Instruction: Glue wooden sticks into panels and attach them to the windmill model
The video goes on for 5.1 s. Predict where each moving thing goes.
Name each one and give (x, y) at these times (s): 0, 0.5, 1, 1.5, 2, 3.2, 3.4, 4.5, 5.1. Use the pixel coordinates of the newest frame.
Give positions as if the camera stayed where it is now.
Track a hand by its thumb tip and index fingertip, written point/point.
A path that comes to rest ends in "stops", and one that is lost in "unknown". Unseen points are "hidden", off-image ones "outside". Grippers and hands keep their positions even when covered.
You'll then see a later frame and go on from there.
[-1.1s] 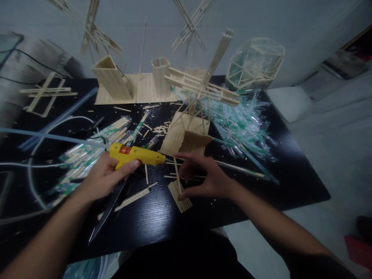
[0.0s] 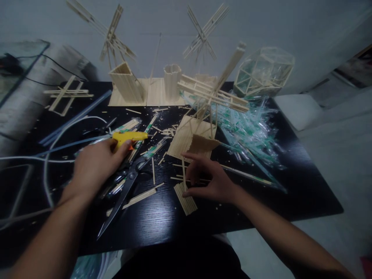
short wooden stick: (184, 174) (184, 172) (183, 174) (181, 174) (179, 176) (178, 177) (180, 180) (180, 181) (178, 183)
short wooden stick: (153, 171) (153, 171) (156, 170) (160, 166) (178, 175) (180, 177) (183, 180) (183, 181) (180, 182)
left hand: (132, 142)/(117, 155) (157, 182)/(155, 156) (157, 183)/(158, 153) (161, 181)/(159, 152) (173, 193)/(174, 159) (173, 194)/(174, 160) (174, 197)/(177, 161) (175, 200)/(177, 163) (174, 201)/(175, 164)
right hand: (184, 201)/(182, 156) (183, 197)/(182, 154) (183, 198)/(181, 155) (181, 199)/(177, 156) (180, 200)/(176, 158) (185, 191)/(175, 165) (186, 182)/(179, 168) (183, 195)/(181, 187) (180, 195)/(181, 188)

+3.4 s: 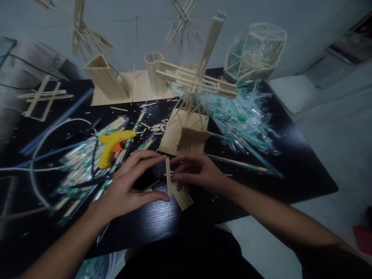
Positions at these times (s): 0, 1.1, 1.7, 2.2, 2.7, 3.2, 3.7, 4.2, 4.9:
short wooden stick: (170, 177) (170, 178) (169, 180) (169, 179) (167, 179) (167, 182) (169, 183) (166, 187) (167, 188)
short wooden stick: (168, 177) (168, 178) (166, 180) (166, 180) (165, 179) (165, 183) (166, 184) (163, 188) (164, 190)
left hand: (166, 194)/(165, 158) (167, 197)/(166, 160) (167, 199)/(164, 160) (168, 197)/(165, 160) (167, 196)/(163, 159) (168, 202)/(163, 160) (162, 192)/(160, 158) (155, 173)/(156, 175) (157, 172)/(156, 176)
right hand: (176, 179)/(169, 165) (173, 192)/(172, 184) (170, 193)/(172, 184) (170, 194)/(172, 185) (169, 189)/(172, 184) (171, 193)/(164, 187) (170, 196)/(166, 191) (168, 198)/(164, 195) (168, 198)/(166, 198)

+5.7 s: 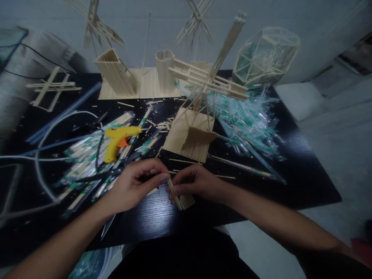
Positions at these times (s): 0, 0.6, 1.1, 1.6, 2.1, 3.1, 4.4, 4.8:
short wooden stick: (175, 192) (175, 192) (171, 186) (170, 185) (169, 183) (170, 173) (164, 161) (167, 158)
short wooden stick: (173, 193) (173, 193) (169, 187) (169, 186) (167, 184) (169, 174) (163, 163) (166, 161)
left hand: (168, 176)/(167, 181) (168, 174)/(167, 179) (162, 168)/(161, 172) (161, 167)/(160, 171) (161, 165)/(159, 170) (165, 173)/(163, 169) (153, 160)/(151, 155) (150, 154)/(152, 161)
right hand: (173, 192)/(170, 194) (173, 193)/(170, 193) (173, 191)/(167, 193) (173, 191)/(167, 193) (173, 194)/(169, 195) (172, 180)/(169, 176) (179, 165)/(177, 173) (180, 163)/(181, 168)

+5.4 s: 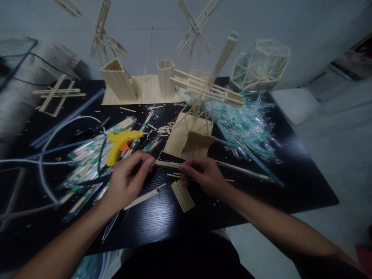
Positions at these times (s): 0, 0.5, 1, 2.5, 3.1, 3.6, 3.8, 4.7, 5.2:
short wooden stick: (169, 163) (168, 163) (167, 165) (161, 172) (153, 163) (142, 147) (147, 154) (166, 194) (166, 194)
short wooden stick: (168, 165) (167, 165) (166, 166) (161, 174) (153, 165) (142, 150) (147, 156) (164, 194) (164, 194)
small panel of glued sticks: (183, 196) (183, 196) (183, 196) (183, 196) (183, 196) (183, 196) (183, 196) (180, 193) (178, 190)
left hand: (151, 160)/(153, 167) (156, 165)/(159, 160) (155, 166)/(158, 163) (165, 177)/(165, 172) (154, 165)/(153, 163) (145, 151)/(142, 148) (152, 157)/(149, 154) (163, 187)/(165, 173) (129, 145)/(115, 156)
right hand: (180, 167)/(181, 175) (180, 166)/(182, 175) (180, 167)/(181, 176) (176, 172)/(177, 179) (178, 168)/(178, 174) (225, 167)/(227, 165) (204, 171)/(206, 174) (183, 199)/(180, 184) (183, 197)/(182, 186)

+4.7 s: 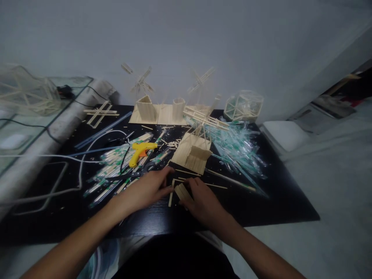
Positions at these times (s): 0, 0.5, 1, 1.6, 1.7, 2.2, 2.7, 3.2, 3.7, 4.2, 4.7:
yellow hot glue gun: (141, 149) (142, 148) (146, 151) (152, 156) (153, 154) (150, 157) (155, 158) (153, 155) (139, 144) (152, 150) (157, 156)
small panel of glued sticks: (183, 194) (181, 192) (183, 186) (188, 176) (187, 176) (185, 173) (176, 175) (175, 177) (175, 177) (176, 175) (176, 181)
left hand: (171, 185)/(173, 175) (148, 152)/(136, 160) unknown
right hand: (185, 200)/(183, 187) (185, 198)/(185, 190) (182, 191)/(187, 191) (186, 175)/(184, 178) (186, 175)/(184, 179) (181, 179)/(182, 175) (175, 181)/(178, 181) (175, 181)/(178, 183) (176, 181)/(177, 181) (182, 177)/(179, 177) (176, 183)/(175, 179)

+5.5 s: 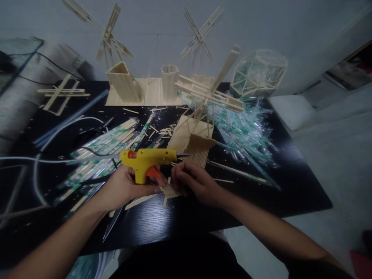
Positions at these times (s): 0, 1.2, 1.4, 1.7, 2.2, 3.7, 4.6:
yellow hot glue gun: (145, 160) (133, 145) (133, 145) (135, 146) (124, 145) (139, 164) (136, 159)
small panel of glued sticks: (170, 190) (164, 177) (165, 180) (166, 182) (178, 171) (187, 164) (183, 170)
left hand: (162, 188)/(161, 184) (153, 174)/(150, 167) (154, 174)/(150, 167) (157, 172)/(154, 168) (146, 155)/(143, 164) (141, 169)/(140, 181) (136, 163)/(134, 178)
right hand: (178, 172)/(177, 178) (199, 155)/(203, 160) (201, 151)/(203, 159) (180, 183)/(175, 175) (178, 175)/(179, 171) (188, 164)/(187, 162) (184, 171)/(184, 168)

